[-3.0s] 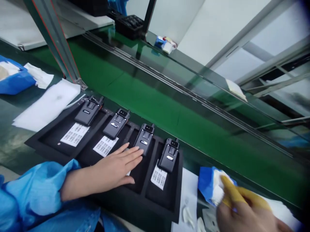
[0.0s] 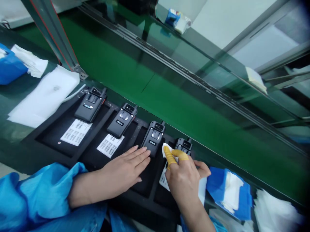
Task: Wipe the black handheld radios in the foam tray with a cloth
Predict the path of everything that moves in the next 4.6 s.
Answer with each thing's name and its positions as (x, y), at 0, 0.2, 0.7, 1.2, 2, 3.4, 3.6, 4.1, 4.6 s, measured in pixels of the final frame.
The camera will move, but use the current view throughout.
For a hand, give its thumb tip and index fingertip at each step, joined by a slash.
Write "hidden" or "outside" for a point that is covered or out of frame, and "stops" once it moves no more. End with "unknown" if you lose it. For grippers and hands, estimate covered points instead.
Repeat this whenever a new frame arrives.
small white wiping cloth: (166, 149) (166, 146) (134, 113) (128, 111) (129, 107) (135, 111) (130, 112) (136, 106) (94, 96)
left hand: (145, 178)/(152, 161) (137, 183)/(146, 162) (113, 156)/(118, 142) (112, 153)/(119, 143) (109, 150)/(119, 140) (110, 152)/(119, 141) (107, 153)/(119, 142) (99, 151)/(108, 137) (84, 138)/(90, 127)
right hand: (174, 163)/(167, 166) (173, 161)/(166, 161) (144, 121)/(137, 123) (137, 120)/(130, 123) (137, 116)/(131, 123) (144, 119)/(137, 123) (139, 121)/(133, 127) (144, 117)/(135, 115) (105, 100)/(102, 107)

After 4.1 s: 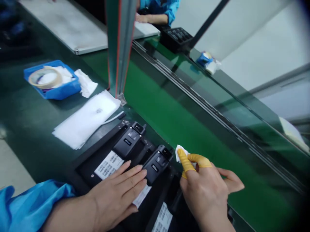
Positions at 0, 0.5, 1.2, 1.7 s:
small white wiping cloth: (180, 152) (134, 126) (140, 127) (137, 125)
left hand: (136, 200)/(146, 183) (120, 175)/(126, 160) (116, 173)/(126, 159) (115, 173)/(126, 159)
right hand: (190, 170)/(179, 163) (146, 135)/(140, 139) (153, 136)/(146, 139) (150, 133)/(143, 136)

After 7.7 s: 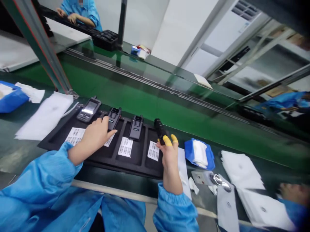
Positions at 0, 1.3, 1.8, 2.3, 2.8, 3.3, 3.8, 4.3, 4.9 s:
small white wiping cloth: (184, 180) (184, 180) (184, 180) (184, 180) (184, 180) (184, 180) (184, 180) (203, 178) (222, 181)
black handheld radio: (113, 119) (114, 118) (114, 119) (116, 118) (114, 117) (119, 115) stops
black handheld radio: (136, 128) (136, 128) (136, 128) (138, 125) (137, 125) (142, 122) stops
left hand: (116, 131)/(108, 121) (106, 123)/(112, 123) (105, 125)/(103, 120) (108, 126)/(104, 119) (108, 128)/(106, 115) (127, 136)/(126, 121) (135, 146)/(134, 132) unknown
right hand: (165, 136)/(171, 135) (160, 144)/(166, 138) (140, 139)/(148, 131) (141, 128)/(137, 127) (141, 134)/(142, 129) (142, 134)/(141, 129) (203, 182)/(199, 175) (205, 180)/(199, 175) (229, 190)/(221, 182)

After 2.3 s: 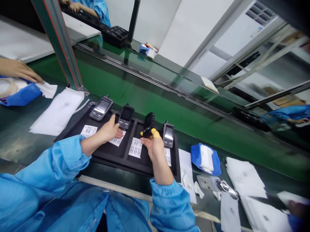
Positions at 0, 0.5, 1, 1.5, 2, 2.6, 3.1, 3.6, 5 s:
small white wiping cloth: (187, 182) (187, 182) (187, 182) (187, 182) (210, 182) (229, 186) (185, 131) (166, 140) (183, 125)
left hand: (119, 124)/(114, 117) (120, 127)/(117, 113) (140, 137)/(138, 121) (148, 146)/(146, 133) unknown
right hand: (153, 129)/(148, 128) (151, 135)/(152, 129) (153, 134)/(152, 130) (211, 185)/(206, 179) (214, 183)/(206, 178) (236, 195)/(227, 186) (195, 140)/(185, 134) (172, 141)/(167, 140) (190, 132)/(183, 129)

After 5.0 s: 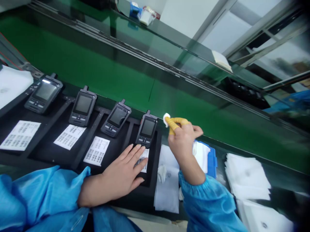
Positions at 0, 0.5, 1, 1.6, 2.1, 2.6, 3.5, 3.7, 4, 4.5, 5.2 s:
small white wiping cloth: (167, 119) (151, 132) (142, 136) (148, 140) (142, 126) (153, 133) (125, 113) (119, 131) (122, 112) (119, 124) (121, 133)
left hand: (143, 179)/(147, 160) (144, 180)/(147, 161) (144, 180)/(147, 161) (145, 180)/(146, 160) (145, 181)/(146, 161) (127, 177)/(132, 170) (105, 159)/(111, 147) (107, 160)/(112, 147) (107, 160)/(111, 148) (106, 160)/(112, 145) (105, 158)/(112, 144)
right hand: (173, 129)/(166, 125) (160, 139)/(150, 138) (151, 141)/(143, 140) (156, 146)/(146, 143) (149, 132)/(143, 133) (160, 141)/(152, 141) (128, 121)/(122, 121) (122, 133)/(115, 132) (121, 119)/(114, 116) (118, 127)/(113, 127) (126, 136)/(117, 134)

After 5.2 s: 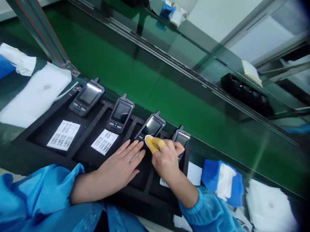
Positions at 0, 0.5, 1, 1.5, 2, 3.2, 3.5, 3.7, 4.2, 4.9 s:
small white wiping cloth: (148, 139) (146, 136) (161, 123) (154, 123) (143, 142) (111, 127) (116, 115) (115, 116) (125, 120) (113, 131)
left hand: (139, 167)/(145, 153) (139, 169)/(143, 156) (140, 169)/(144, 155) (139, 168)/(140, 158) (129, 170)/(130, 160) (110, 156)/(113, 147) (110, 156)/(113, 148) (110, 155)/(113, 147) stops
right hand: (160, 146)/(150, 142) (156, 141)/(148, 140) (170, 134)/(162, 136) (163, 132)/(155, 132) (155, 149)/(147, 148) (120, 128)/(115, 128) (122, 120)/(117, 121) (120, 122)/(118, 124) (132, 129)/(126, 130) (121, 138)/(113, 135)

